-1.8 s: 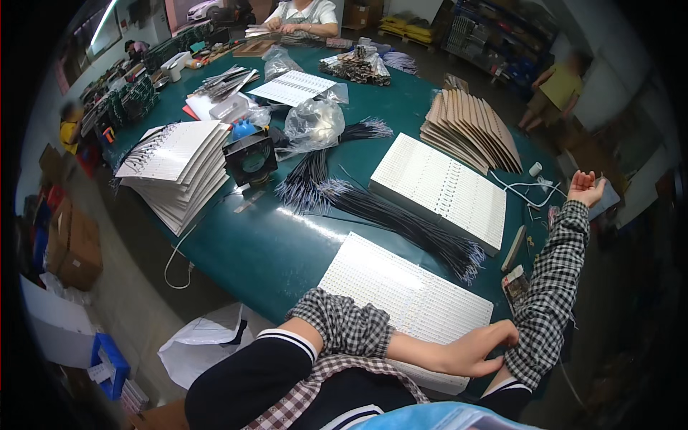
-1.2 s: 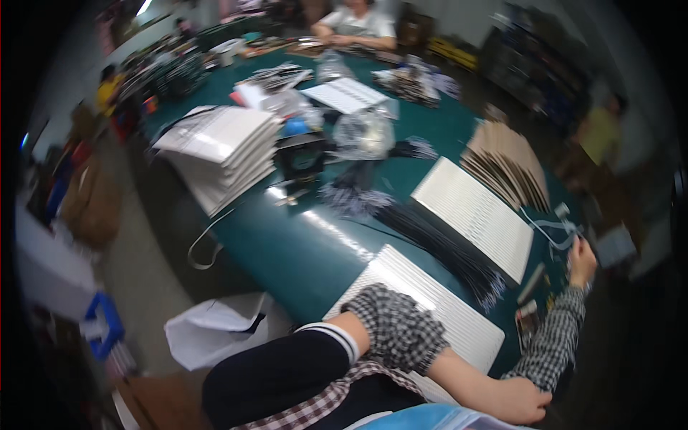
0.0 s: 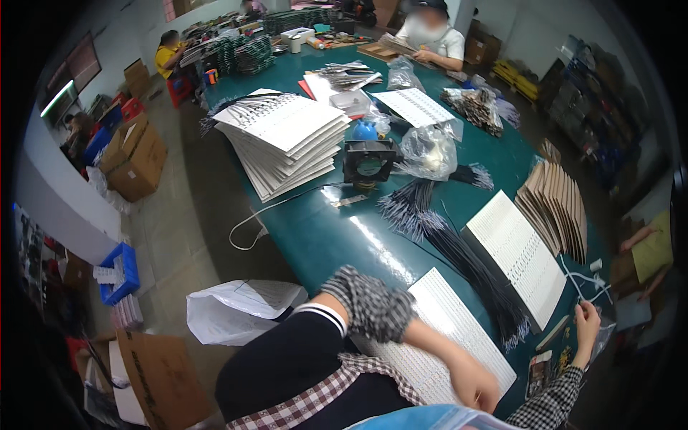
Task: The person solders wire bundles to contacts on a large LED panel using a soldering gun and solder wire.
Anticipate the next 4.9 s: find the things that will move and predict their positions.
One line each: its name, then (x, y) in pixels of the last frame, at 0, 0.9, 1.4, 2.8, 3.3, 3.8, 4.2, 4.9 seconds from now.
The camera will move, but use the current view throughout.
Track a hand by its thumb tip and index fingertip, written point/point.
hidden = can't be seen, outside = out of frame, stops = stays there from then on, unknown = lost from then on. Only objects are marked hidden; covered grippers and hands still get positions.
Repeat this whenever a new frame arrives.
left hand: (463, 418)/(473, 420) (487, 286)/(496, 277) (490, 296)/(504, 284) (489, 294)/(504, 282) (489, 294)/(503, 282) (488, 292)/(503, 281) (492, 293)/(505, 281) (510, 390)/(540, 384)
right hand: (579, 307)/(581, 306) (493, 350)/(496, 347) (492, 356)/(497, 351) (494, 354)/(496, 350) (493, 355)/(496, 353) (493, 353)/(495, 351) (494, 352)/(496, 351) (497, 349)/(499, 348)

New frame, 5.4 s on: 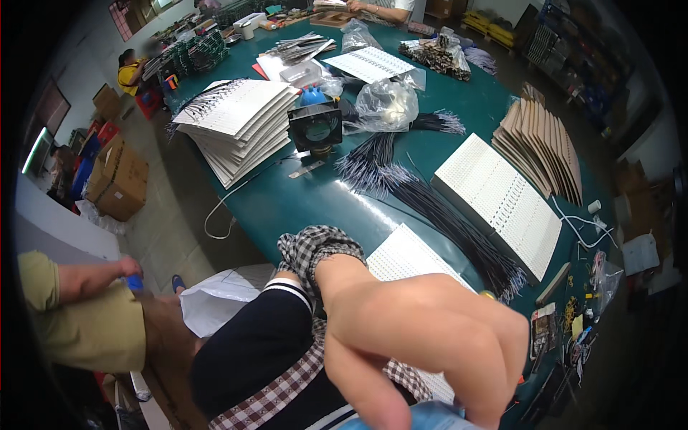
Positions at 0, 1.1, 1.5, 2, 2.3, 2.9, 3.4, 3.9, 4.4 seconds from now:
small bunch of black wires: hidden hidden (508, 243) (505, 255) (505, 244) (515, 231) (512, 233) (487, 255) (476, 229)
left hand: outside (485, 256)/(489, 244) (496, 244)/(499, 235) (492, 260)/(499, 246) (497, 251)/(504, 237) (510, 244)/(513, 230) (507, 245)/(511, 234) (478, 262)/(491, 252) (473, 232)/(484, 225)
right hand: (478, 318)/(481, 316) (499, 368)/(506, 360) (502, 376)/(508, 371) (496, 374)/(500, 369) (499, 372)/(503, 367) (500, 366)/(503, 361) (483, 278)/(496, 260) (467, 268)/(481, 261) (467, 264)/(483, 247)

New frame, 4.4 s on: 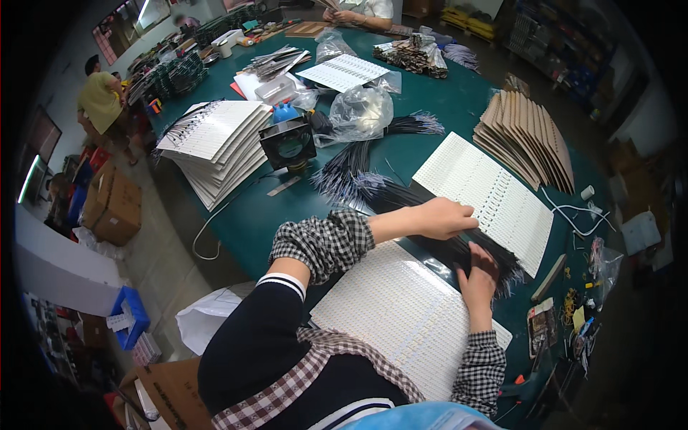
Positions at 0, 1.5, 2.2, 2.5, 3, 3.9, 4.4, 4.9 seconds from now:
green soldering gun with orange trigger: (530, 381) (530, 381) (527, 381) (524, 382) (522, 385) hidden (549, 410) (545, 406)
small bunch of black wires: (462, 230) (312, 112) (409, 285) (433, 235) (449, 230) (471, 201) (467, 216) (459, 208)
left hand: (460, 234)/(470, 225) (409, 69)/(411, 67) (402, 296)/(404, 286) (416, 246)/(418, 238) (450, 236)/(457, 224) (472, 225)/(468, 208) (463, 219)/(467, 212) (441, 196)/(462, 196)
right hand: (458, 266)/(473, 247) (465, 262)/(472, 241) (522, 377)/(525, 382) (521, 377)/(519, 394) (513, 380)/(506, 399) unknown

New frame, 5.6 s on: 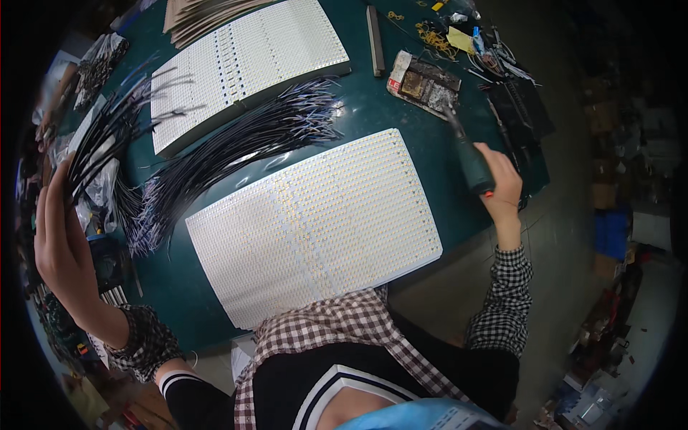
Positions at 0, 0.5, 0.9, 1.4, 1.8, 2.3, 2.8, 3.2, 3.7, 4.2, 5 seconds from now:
green soldering gun with orange trigger: (470, 159) (511, 140) (509, 140) (523, 167) (516, 166) (517, 165) (469, 189) (426, 197) (394, 215) (420, 207) (469, 191)
small bunch of black wires: (91, 156) (139, 190) (159, 185) (158, 180) (95, 191) (212, 249) (311, 234) (296, 243) (296, 243) (296, 243) (315, 224)
left hand: (63, 198)/(62, 162) (107, 222)/(108, 188) (135, 215)/(138, 187) (126, 220)/(126, 189) (93, 219)/(83, 197) (220, 265)/(228, 259) (320, 249)/(318, 228) (295, 215)/(302, 197) (263, 193)/(277, 190) (277, 234)/(273, 211) (288, 243)/(285, 236)
right hand: (480, 171)/(480, 141) (500, 141)/(493, 133) (497, 139)/(493, 132) (518, 165)/(506, 155) (521, 157)/(506, 146) (523, 159)/(507, 144) (479, 196)/(451, 176) (434, 208)/(400, 186) (387, 238)/(373, 208) (420, 222)/(398, 199) (473, 194)/(455, 170)

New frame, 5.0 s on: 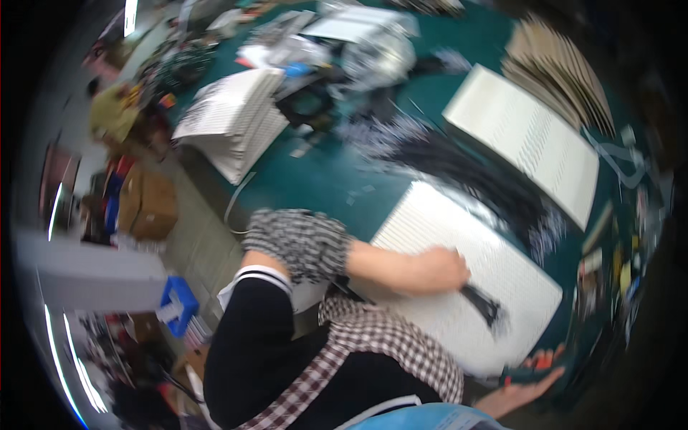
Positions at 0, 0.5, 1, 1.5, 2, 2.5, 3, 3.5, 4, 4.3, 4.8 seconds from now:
green soldering gun with orange trigger: (557, 363) (565, 354) (568, 369) (576, 356) (577, 363) (580, 346) (584, 344) (580, 349) (575, 354) (572, 357) (559, 354)
small bunch of black wires: (462, 287) (449, 301) (446, 295) (429, 295) stops
single black wire: hidden hidden hidden (427, 225) (404, 231) (393, 222) (389, 217) (393, 218) (393, 222) (398, 220) (421, 222)
left hand: (442, 279)/(445, 273) (434, 291)/(440, 286) (454, 282)/(453, 281) (423, 226)/(431, 218) (491, 274)/(491, 265) (491, 251)/(489, 246) (493, 245)/(490, 241) (495, 246)/(492, 244) (493, 249)/(490, 247) (489, 234)/(488, 232) (487, 239)/(484, 235)
right hand: (560, 367)/(561, 344) (571, 362)/(568, 338) (570, 377)/(567, 349) (578, 366)/(572, 338) (578, 365)/(574, 347) (584, 344)/(576, 326) (580, 369)/(572, 349) (585, 370)/(578, 344) (562, 375)/(580, 347) (575, 367)/(570, 337) (560, 365)/(554, 336)

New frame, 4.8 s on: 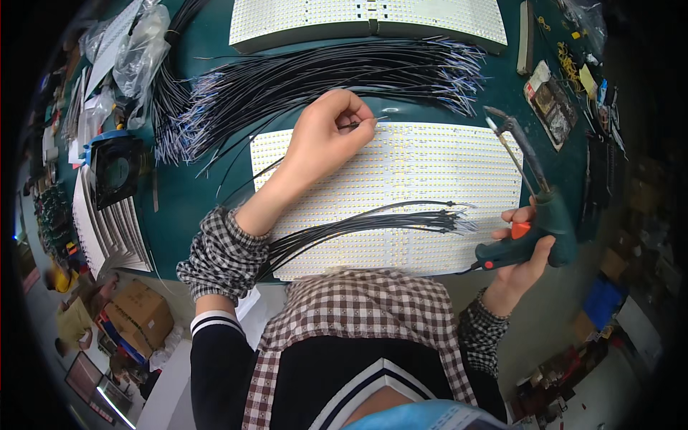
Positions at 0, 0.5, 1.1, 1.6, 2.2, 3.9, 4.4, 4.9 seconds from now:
green soldering gun with orange trigger: (548, 221) (540, 216) (538, 218) (550, 208) (532, 223) (500, 229) (499, 229) (506, 232)
single black wire: (274, 163) (281, 161) (296, 161) (296, 166) (294, 158) (303, 152) stops
left hand: (369, 122)/(363, 120) (382, 131)/(377, 126) (403, 137)/(400, 131) (409, 139)/(405, 136) (394, 140)/(390, 135) stops
right hand: (554, 241)/(532, 195) (545, 236)/(518, 195) (550, 223)/(525, 207) (553, 194)/(535, 171) (534, 241)/(512, 205) (486, 243)/(472, 238) (483, 245)/(472, 237) (492, 247)/(477, 238)

